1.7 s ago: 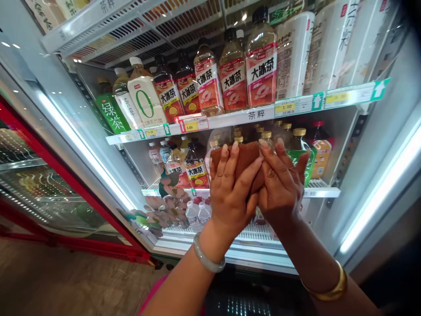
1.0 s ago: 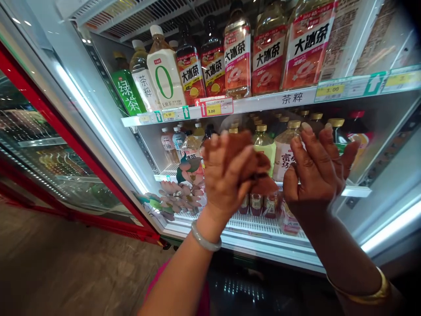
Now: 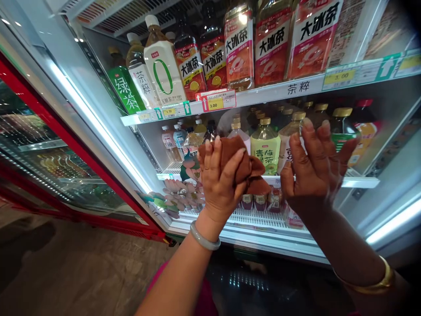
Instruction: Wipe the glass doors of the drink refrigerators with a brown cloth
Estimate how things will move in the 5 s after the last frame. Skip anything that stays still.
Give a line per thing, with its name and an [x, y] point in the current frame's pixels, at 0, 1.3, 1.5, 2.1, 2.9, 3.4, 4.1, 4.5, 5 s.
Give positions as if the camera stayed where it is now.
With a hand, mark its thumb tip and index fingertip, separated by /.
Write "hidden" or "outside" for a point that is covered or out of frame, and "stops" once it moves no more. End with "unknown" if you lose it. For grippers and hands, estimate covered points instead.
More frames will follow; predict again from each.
brown cloth: [235, 163] [263, 154] [309, 174] [324, 177] [330, 175] [332, 184] [372, 182] outside [417, 196]
left hand: [250, 178]/[248, 156] [284, 172]/[287, 141] [314, 187]/[334, 168] [323, 189]/[363, 172] [330, 207]/[355, 168] [334, 206]/[329, 160] [365, 206]/[340, 156] [374, 218]/[349, 163] [372, 232]/[349, 178]
right hand: [285, 164]/[293, 137] [311, 170]/[318, 146] [324, 172]/[324, 149] [342, 170]/[343, 141] [341, 207]/[349, 160] [321, 190]/[344, 162] [347, 189]/[397, 162] [390, 193]/outside [380, 205]/outside

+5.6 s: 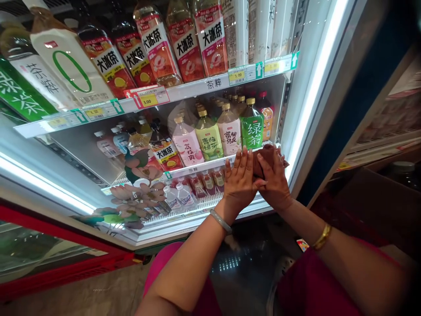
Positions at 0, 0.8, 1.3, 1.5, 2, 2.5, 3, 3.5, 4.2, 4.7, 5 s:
brown cloth: [267, 163] [273, 152] [238, 158] [216, 179] [208, 182] [200, 164] [170, 130] [126, 98] outside outside outside
left hand: [265, 178]/[251, 153] [234, 186]/[225, 164] [212, 193]/[198, 169] [211, 193]/[196, 169] [198, 189]/[178, 167] [184, 181]/[158, 159] [162, 173]/[140, 144] [118, 145]/[71, 109] outside outside outside
right hand: [259, 174]/[261, 154] [262, 165]/[268, 143] [229, 174]/[224, 158] [209, 187]/[199, 175] [204, 186]/[186, 180] [201, 177]/[179, 165] [176, 152]/[142, 134] [136, 131]/[99, 99] [24, 96]/outside outside outside

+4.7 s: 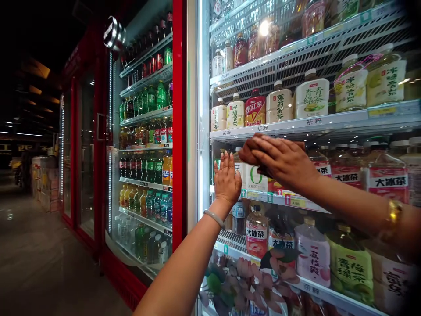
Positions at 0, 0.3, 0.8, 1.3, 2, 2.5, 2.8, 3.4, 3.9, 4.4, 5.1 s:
brown cloth: [266, 154] [263, 174] [305, 170] [346, 177] [382, 159] [418, 164] outside outside outside outside outside
left hand: [235, 173]/[231, 155] [234, 173]/[231, 154] [262, 172]/[260, 149] [290, 175]/[286, 149] [320, 175]/[324, 145] [344, 176]/[355, 143] [392, 188]/[417, 150] outside outside outside outside
right hand: [256, 169]/[247, 154] [261, 184]/[245, 175] [301, 181]/[285, 167] [327, 190]/[321, 171] [352, 177]/[350, 153] [386, 180]/[387, 159] outside outside outside outside outside

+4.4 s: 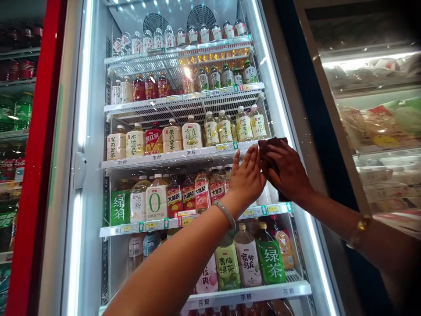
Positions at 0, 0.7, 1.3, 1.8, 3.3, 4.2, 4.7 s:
brown cloth: [273, 155] [282, 135] [250, 140] [235, 141] [203, 143] [179, 152] [163, 149]
left hand: [263, 171]/[261, 150] [255, 148]/[255, 128] [233, 143]/[231, 124] [220, 147]/[221, 129] [178, 153]/[174, 134] [155, 158]/[156, 139] [141, 165]/[148, 146]
right hand: [272, 166]/[267, 153] [276, 139]/[273, 122] [247, 144]/[241, 129] [232, 149]/[225, 135] [195, 151]/[188, 137] [173, 162]/[165, 146] [158, 159]/[150, 142]

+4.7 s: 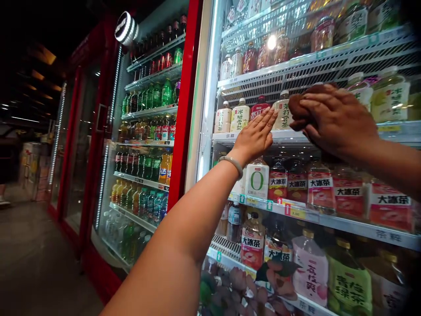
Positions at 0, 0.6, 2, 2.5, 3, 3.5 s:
brown cloth: [314, 114] [280, 114] [246, 118] [248, 115] [318, 124] [303, 140]
left hand: [268, 133]/[276, 114] [249, 133]/[253, 116] [225, 127]/[220, 111] [227, 128]/[224, 112] [250, 133]/[247, 116] [267, 139]/[266, 120]
right hand: [299, 127]/[293, 106] [263, 131]/[262, 111] [233, 128]/[230, 117] [235, 127]/[231, 117] [309, 142]/[296, 124] [288, 151]/[274, 137]

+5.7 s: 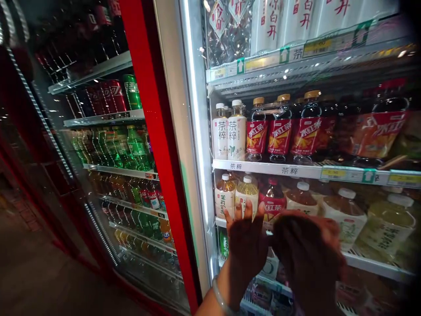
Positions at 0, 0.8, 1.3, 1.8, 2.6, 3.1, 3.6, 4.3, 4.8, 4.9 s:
brown cloth: hidden [283, 193] [326, 201] [399, 208] outside outside outside hidden hidden hidden
left hand: [254, 228]/[258, 204] [239, 206]/[238, 183] [267, 212]/[262, 188] [307, 220]/[310, 196] [409, 243]/outside outside outside outside outside outside

